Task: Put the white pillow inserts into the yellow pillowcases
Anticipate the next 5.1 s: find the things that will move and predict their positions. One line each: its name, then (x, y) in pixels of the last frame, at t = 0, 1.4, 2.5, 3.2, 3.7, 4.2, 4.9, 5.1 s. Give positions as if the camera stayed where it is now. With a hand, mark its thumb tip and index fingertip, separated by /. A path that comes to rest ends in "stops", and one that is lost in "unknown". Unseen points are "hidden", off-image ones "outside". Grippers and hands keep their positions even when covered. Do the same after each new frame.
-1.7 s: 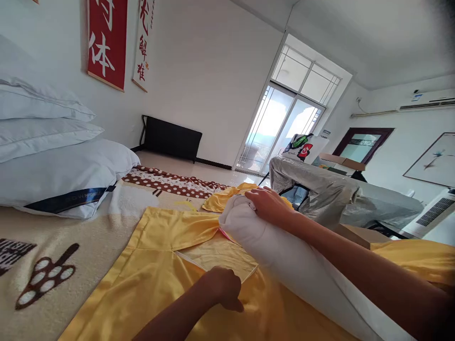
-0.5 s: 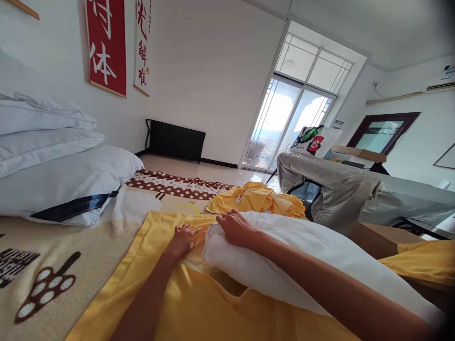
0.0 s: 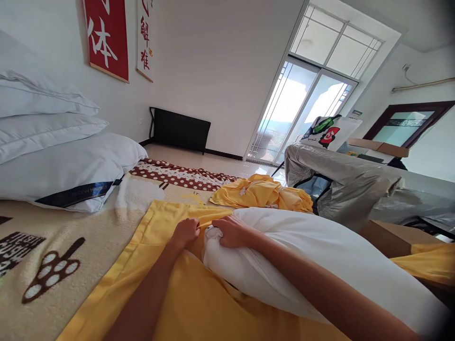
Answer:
white pillow insert: (320, 260) (315, 271) (323, 259) (333, 257) (360, 280) (349, 255) (356, 270) (359, 259)
yellow pillowcase: (188, 294) (212, 332) (222, 327) (230, 318) (240, 332) (250, 321) (242, 322) (248, 324)
left hand: (197, 228)/(198, 231) (213, 221)/(214, 223) (201, 253)/(203, 261) (198, 282)/(206, 280) (232, 278)/(228, 287) (240, 254)/(238, 270) (250, 279)/(246, 289) (303, 314)/(291, 301)
right hand: (223, 240)/(217, 234) (208, 247)/(206, 242) (234, 246)/(236, 250) (224, 231)/(226, 230) (241, 282)/(236, 264) (250, 251)/(232, 250) (298, 277)/(275, 256) (280, 243)/(258, 233)

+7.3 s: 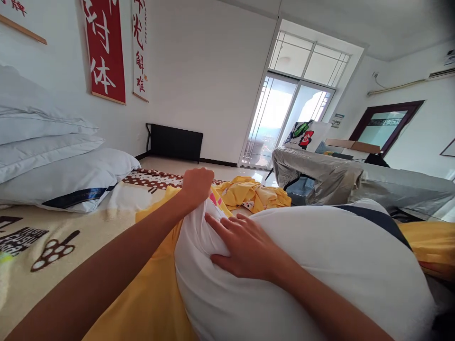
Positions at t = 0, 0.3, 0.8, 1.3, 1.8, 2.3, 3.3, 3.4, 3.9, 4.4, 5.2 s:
white pillow insert: (309, 270) (313, 266) (326, 256) (315, 261) (316, 257) (295, 250) (288, 256) (286, 254) (257, 228) stops
yellow pillowcase: (153, 279) (170, 229) (201, 197) (213, 223) (215, 219) (203, 222) (191, 226) (193, 225) (187, 226) (195, 229) (205, 224)
left hand: (204, 182)/(207, 184) (248, 196)/(251, 196) (255, 190)/(255, 190) (183, 204)/(181, 212) (225, 248)/(223, 248) (237, 266)/(232, 275) (173, 214)/(173, 217) (181, 211)/(182, 212) (175, 209)/(178, 204) (164, 211)/(168, 205) (159, 204)/(166, 200)
right hand: (213, 257)/(205, 218) (208, 249)/(202, 229) (241, 183)/(237, 174) (236, 238)/(235, 220) (258, 239)/(242, 227) (226, 226)/(224, 227) (201, 234)/(203, 237) (200, 235)/(203, 236) (192, 242)/(190, 237) (224, 237)/(224, 237) (171, 207)/(171, 210)

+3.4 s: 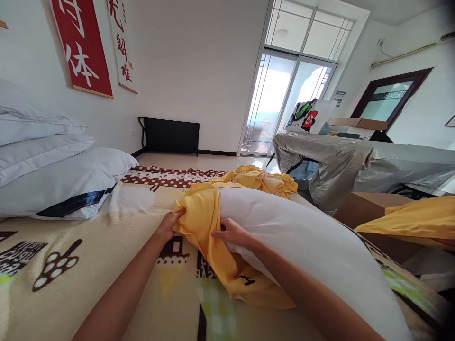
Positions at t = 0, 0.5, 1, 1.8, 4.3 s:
white pillow insert: (309, 248) (273, 219) stops
yellow pillowcase: (203, 223) (196, 225) (205, 227) (215, 220) (222, 215)
left hand: (188, 209)/(189, 210) (182, 207)/(184, 202) (169, 210)/(173, 204) (163, 204)/(171, 199) (188, 198)/(189, 196)
right hand: (213, 234)/(215, 234) (206, 244)/(202, 237) (241, 236)/(239, 234) (177, 206)/(177, 210) (190, 191)/(191, 199)

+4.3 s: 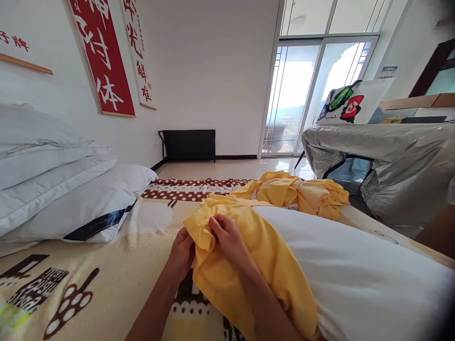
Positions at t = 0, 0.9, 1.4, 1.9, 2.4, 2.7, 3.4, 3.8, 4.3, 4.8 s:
yellow pillowcase: (252, 256) (256, 257) (253, 259) (255, 258) (254, 258) (253, 258) (251, 252) (258, 252) (243, 252) (242, 266)
right hand: (207, 220)/(209, 230) (206, 220)/(212, 230) (204, 226)/(204, 230) (210, 219)/(214, 223) (206, 223)/(207, 227) (203, 223)/(204, 228) (217, 234)/(214, 237) (224, 234)/(222, 239) (199, 268)/(194, 269) (190, 308)/(185, 306)

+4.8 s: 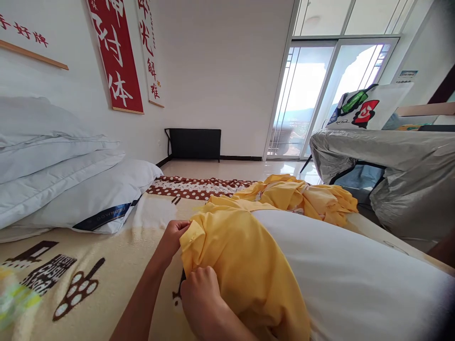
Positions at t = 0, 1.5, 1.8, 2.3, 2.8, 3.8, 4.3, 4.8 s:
yellow pillowcase: (245, 265) (258, 258) (259, 257) (261, 258) (262, 259) (240, 297) (240, 284) (252, 293)
left hand: (198, 229)/(194, 233) (208, 231)/(201, 233) (208, 231)/(204, 232) (210, 226)/(209, 230) (213, 228)/(212, 236) (212, 243)/(215, 246) (202, 231)/(207, 244) (221, 260)/(223, 274)
right hand: (192, 303)/(187, 300) (209, 223)/(213, 227) (207, 222)/(212, 227) (209, 222)/(214, 225) (214, 224)/(217, 225) (200, 220)/(204, 213) (204, 188)/(209, 195) (200, 195)/(204, 194)

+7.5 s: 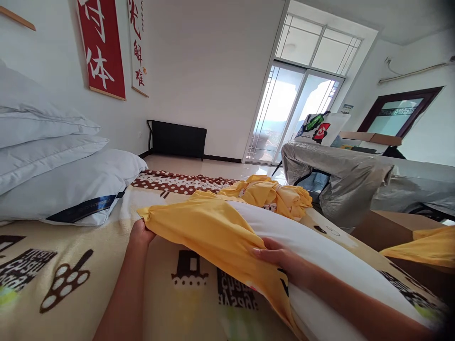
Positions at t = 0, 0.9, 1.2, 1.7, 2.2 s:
white pillow insert: (327, 256) (330, 256) (333, 263) (336, 263) (330, 257)
yellow pillowcase: (217, 237) (232, 224) (229, 223) (229, 224) (222, 229)
left hand: (155, 212)/(158, 201) (233, 228)/(230, 241) (245, 236)/(241, 254) (191, 212)/(195, 228) (178, 209)/(178, 204)
right hand: (252, 252)/(243, 246) (265, 219)/(252, 218) (255, 231)/(248, 227) (262, 229)/(253, 224) (259, 241)/(251, 240)

